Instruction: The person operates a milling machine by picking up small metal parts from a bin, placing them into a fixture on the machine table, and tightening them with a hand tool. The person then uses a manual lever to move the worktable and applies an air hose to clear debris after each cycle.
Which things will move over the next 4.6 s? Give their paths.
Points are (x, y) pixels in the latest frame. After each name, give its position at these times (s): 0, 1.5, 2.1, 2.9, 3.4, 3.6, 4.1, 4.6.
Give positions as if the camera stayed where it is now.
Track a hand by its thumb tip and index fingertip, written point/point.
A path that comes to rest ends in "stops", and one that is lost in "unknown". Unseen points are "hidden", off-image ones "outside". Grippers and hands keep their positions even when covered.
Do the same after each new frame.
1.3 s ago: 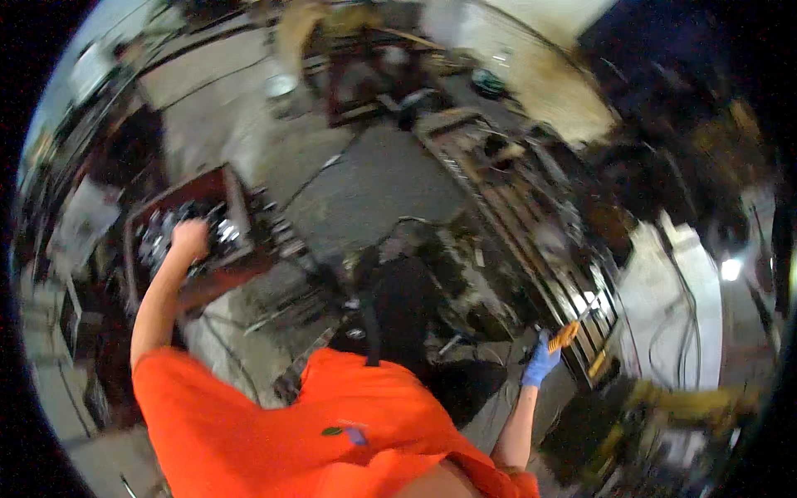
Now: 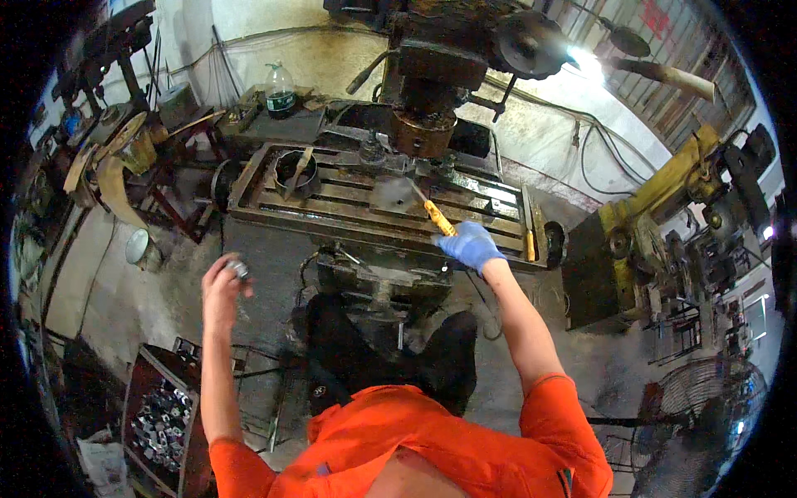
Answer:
yellow air blow gun: (437, 217) (450, 266) stops
long machine feed lever: (666, 76) (666, 76) (666, 76) (606, 152) (609, 155) (608, 153) (617, 153) (616, 154)
small square metal part: (237, 268) (408, 173) (405, 172) (402, 169) (399, 168) hidden hidden hidden
left hand: (233, 268)/(238, 256) (408, 184)/(407, 174) (405, 180)/(395, 165) (405, 178)/(395, 172) (402, 176)/(393, 170) (351, 175)/(350, 163) (282, 183)/(282, 177) (272, 179)/(274, 176)
right hand: (436, 242)/(455, 243) (481, 296)/(485, 294) (597, 216)/(601, 201) (660, 199)/(637, 206) (652, 210)/(632, 198) (652, 208)/(632, 195) (662, 204)/(640, 193) (661, 204)/(639, 186)

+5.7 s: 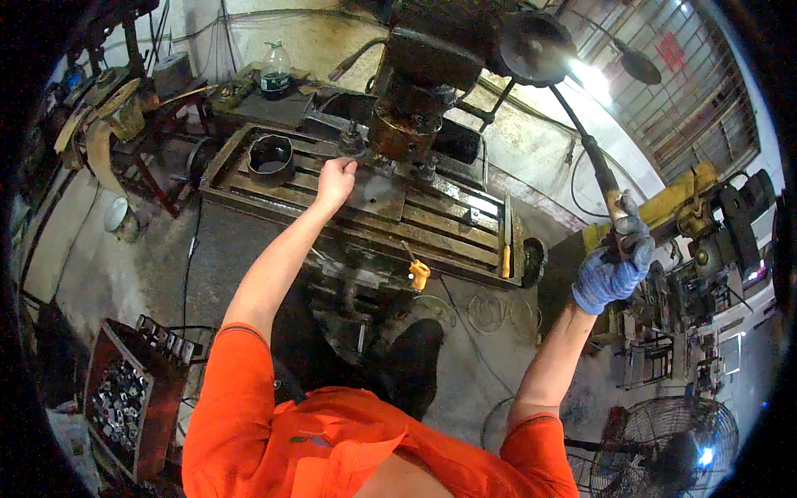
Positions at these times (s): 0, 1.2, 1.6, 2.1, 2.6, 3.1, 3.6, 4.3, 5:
yellow air blow gun: (418, 273) (418, 273) (418, 273) (418, 273) (418, 273) (418, 273) (421, 268) (406, 213) (421, 299)
wooden-handled oil brush: (365, 166) (272, 152) (269, 158) stops
long machine feed lever: (606, 183) (579, 194) (580, 191) (597, 184) (659, 179) (677, 122) stops
small square metal part: hidden hidden hidden hidden hidden (115, 370) (104, 288) (190, 247) (356, 233)
left hand: (354, 163)/(354, 164) (263, 172)/(261, 158) (218, 184)/(208, 170) (105, 352)/(98, 347) (124, 375)/(118, 374) (120, 373)/(111, 371) (92, 290)/(98, 283) (184, 242)/(187, 234) (355, 231)/(358, 218)
right hand: (646, 240)/(622, 224) (605, 251)/(588, 238) (603, 245)/(603, 225) (621, 220)/(628, 217) (680, 187)/(689, 174) (578, 266)/(572, 257) (403, 282)/(408, 287) (410, 234)/(426, 234) (421, 318)/(445, 316)

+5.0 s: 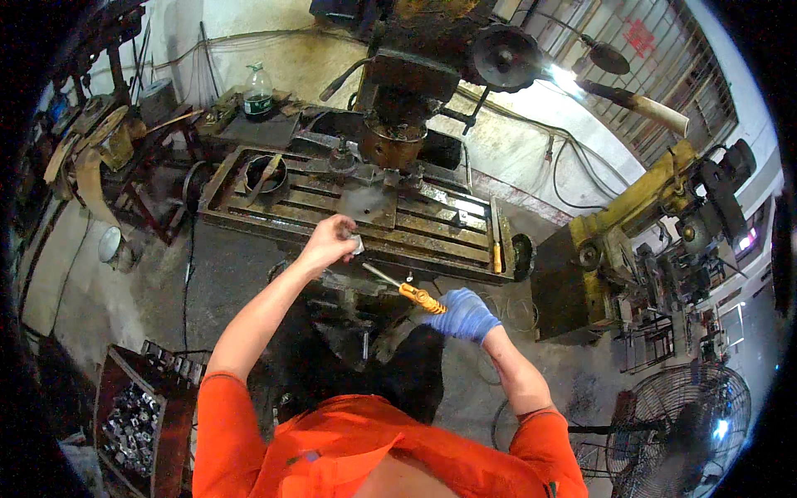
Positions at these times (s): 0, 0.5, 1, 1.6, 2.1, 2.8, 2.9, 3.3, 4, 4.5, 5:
yellow air blow gun: (421, 298) (424, 264) (416, 276) stops
long machine feed lever: (635, 103) (635, 103) (635, 103) (635, 103) (569, 153) (566, 160) (572, 155) (567, 165) (560, 179) (554, 187) (570, 177)
small square metal part: (354, 243) (370, 187) (375, 181) (373, 179) (374, 179) (374, 178) (373, 178) (370, 179) (260, 228) (181, 243) (99, 377)
left hand: (353, 241)/(354, 228) (363, 203)/(370, 189) (370, 193)/(372, 182) (374, 185)/(368, 173) (374, 186)/(365, 180) (373, 185)/(361, 182) (374, 185)/(360, 182) (366, 186)/(362, 178) (265, 230)/(269, 215) (190, 245)/(188, 227) (108, 377)/(101, 367)
right hand: (423, 316)/(445, 313) (414, 274)/(420, 269) (457, 299)/(462, 291) (663, 152)/(660, 127) (634, 215)/(617, 195) (618, 209)/(614, 193) (614, 206)/(610, 195) (618, 220)/(600, 206) (595, 229)/(583, 204) (584, 231)/(575, 209) (601, 218)/(603, 208)

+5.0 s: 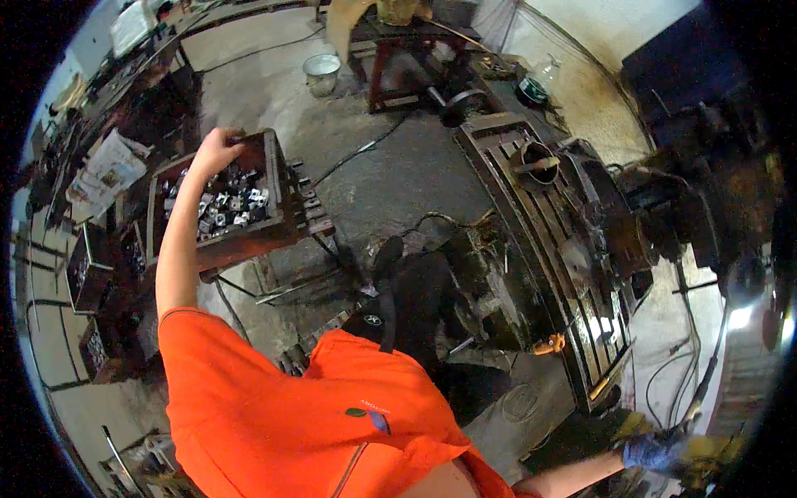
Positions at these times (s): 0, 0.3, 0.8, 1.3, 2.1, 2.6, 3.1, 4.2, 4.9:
yellow air blow gun: (550, 344) (550, 344) (550, 344) (550, 344) (599, 359) (598, 280) (471, 274) (564, 332) (552, 341)
long machine feed lever: (701, 392) (713, 396) (734, 402) hidden hidden hidden hidden hidden hidden
small square metal part: hidden hidden hidden (240, 148) (347, 121) (378, 151) (421, 201) (534, 234) (574, 243)
left hand: (243, 148)/(245, 135) (232, 197)/(229, 181) (232, 205)/(234, 195) (243, 130)/(246, 134) (345, 115)/(345, 113) (384, 133)/(382, 138) (415, 209)/(430, 193) (530, 242)/(534, 231) (568, 248)/(575, 242)
right hand: (679, 435)/(686, 429) (695, 444)/(702, 430) unknown

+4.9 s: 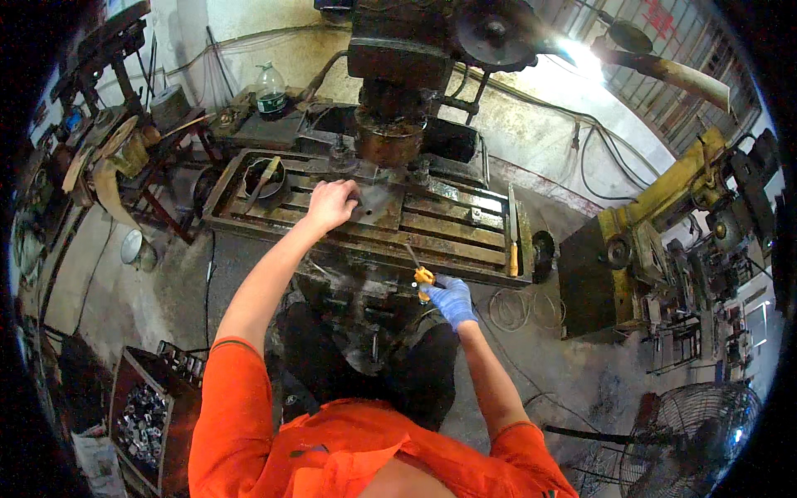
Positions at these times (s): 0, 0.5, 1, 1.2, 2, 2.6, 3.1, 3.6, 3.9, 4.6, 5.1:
wooden-handled oil brush: (261, 182) (261, 182) (261, 182) (261, 182) (261, 182) (262, 180) (337, 181) (364, 185) (363, 184) (363, 196) (371, 190)
long machine feed lever: (673, 73) (673, 73) (671, 108) (620, 156) (605, 162) (605, 161) (605, 162) (598, 166) (590, 176) (577, 184) (587, 174)
small square metal part: (354, 194) (380, 177) (377, 174) (378, 176) (376, 176) hidden hidden hidden hidden hidden (343, 220)
left hand: (354, 203)/(355, 192) (378, 187)/(370, 173) (378, 184)/(374, 169) (379, 184)/(371, 174) (379, 183)/(369, 172) (253, 202)/(247, 174) (317, 188)/(317, 182) (353, 184)/(352, 179) (345, 191)/(345, 185) (341, 205)/(345, 201) (345, 200)/(347, 194)
right hand: (424, 290)/(432, 283) (504, 290)/(509, 278) (726, 134)/(711, 107) (691, 218)/(654, 188) (653, 228)/(623, 219) (658, 229)/(628, 228) (654, 233)/(628, 231) (645, 235)/(616, 243) (629, 244)/(607, 250) (614, 248)/(585, 243) (633, 230)/(613, 220)

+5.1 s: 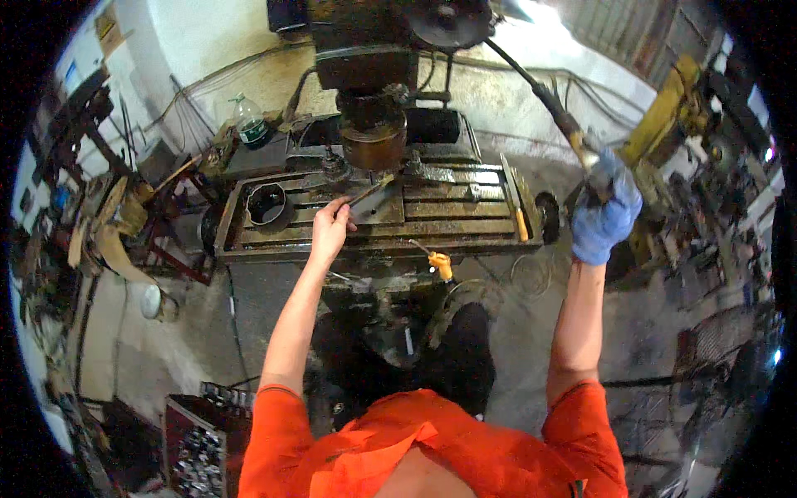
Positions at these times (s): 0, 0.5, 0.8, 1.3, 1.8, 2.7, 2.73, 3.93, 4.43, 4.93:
yellow air blow gun: (440, 264) (440, 264) (440, 264) (440, 264) (440, 264) (427, 284) (416, 294) (400, 274) (366, 339) (394, 328)
wooden-handled oil brush: (370, 190) (367, 190) (370, 180) (342, 185) (266, 194) (268, 204) stops
long machine feed lever: (568, 127) (583, 100) (597, 64) (607, 37) (616, 10) (616, 10) (616, 10) (616, 10) hidden hidden
small square metal part: (350, 225) (347, 220) (351, 211) hidden hidden (308, 276) (314, 275) (312, 292) (300, 320) (192, 437)
left hand: (348, 206)/(349, 200) (345, 203)/(346, 197) (349, 192)/(350, 185) (329, 196)/(327, 192) (257, 212)/(252, 204) (302, 275)/(303, 264) (308, 272)/(309, 263) (307, 289)/(312, 284) (297, 315)/(300, 310) (196, 436)/(186, 432)
right hand: (621, 170)/(601, 165) (641, 143)/(629, 120) (659, 95)/(665, 74) outside (474, 270)/(477, 263) (435, 301)/(445, 280) (428, 307)/(442, 290) (412, 291)/(435, 282) (379, 356)/(394, 344) (403, 349)/(414, 338)

